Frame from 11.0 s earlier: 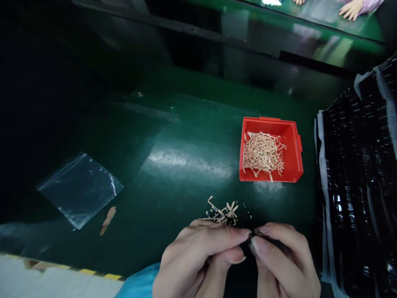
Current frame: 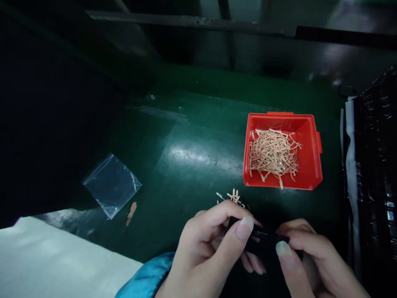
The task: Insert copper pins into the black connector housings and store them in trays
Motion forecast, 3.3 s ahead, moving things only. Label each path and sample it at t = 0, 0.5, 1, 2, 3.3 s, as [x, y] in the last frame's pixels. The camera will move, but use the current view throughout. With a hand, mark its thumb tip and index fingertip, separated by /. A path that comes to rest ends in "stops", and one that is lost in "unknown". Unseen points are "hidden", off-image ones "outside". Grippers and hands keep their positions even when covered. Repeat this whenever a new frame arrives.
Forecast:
black flat connector housing: [259, 238] [263, 237] [252, 232] [268, 246] [277, 236]
left hand: [259, 217]/[260, 236] [259, 222]/[260, 231] [261, 220]/[257, 236] [265, 237]/[267, 252] [263, 233]/[276, 239]

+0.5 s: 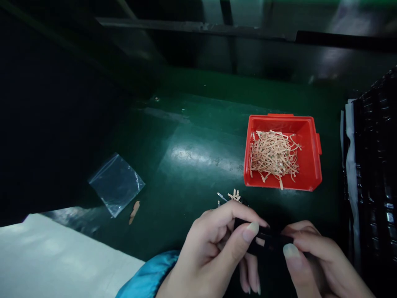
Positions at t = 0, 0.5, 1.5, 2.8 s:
black flat connector housing: [263, 237] [252, 232] [268, 246] [277, 236]
left hand: [259, 221]/[260, 231] [261, 220]/[257, 235] [265, 237]/[266, 251] [263, 233]/[276, 238]

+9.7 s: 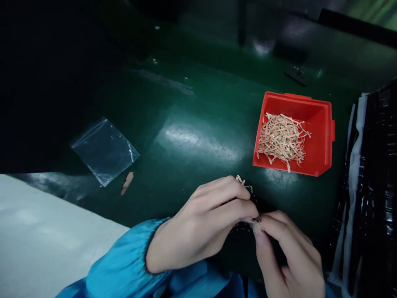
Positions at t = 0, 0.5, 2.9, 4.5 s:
thin bent copper pin strip: [256, 220] [256, 222] [232, 184] [241, 223]
left hand: [241, 206]/[258, 219] [248, 211]/[268, 222] [225, 184]/[232, 183] [244, 276]/[228, 240]
right hand: [263, 229]/[251, 233] [261, 232]/[250, 235] [288, 223]/[288, 218] unknown

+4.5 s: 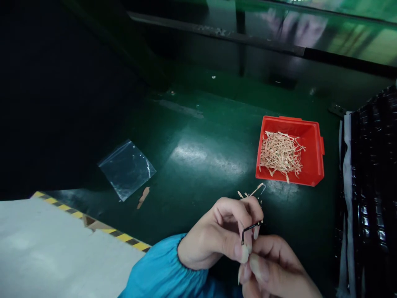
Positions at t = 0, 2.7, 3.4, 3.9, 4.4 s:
thin bent copper pin strip: [248, 228] [264, 228] [271, 229] [277, 229] [275, 230]

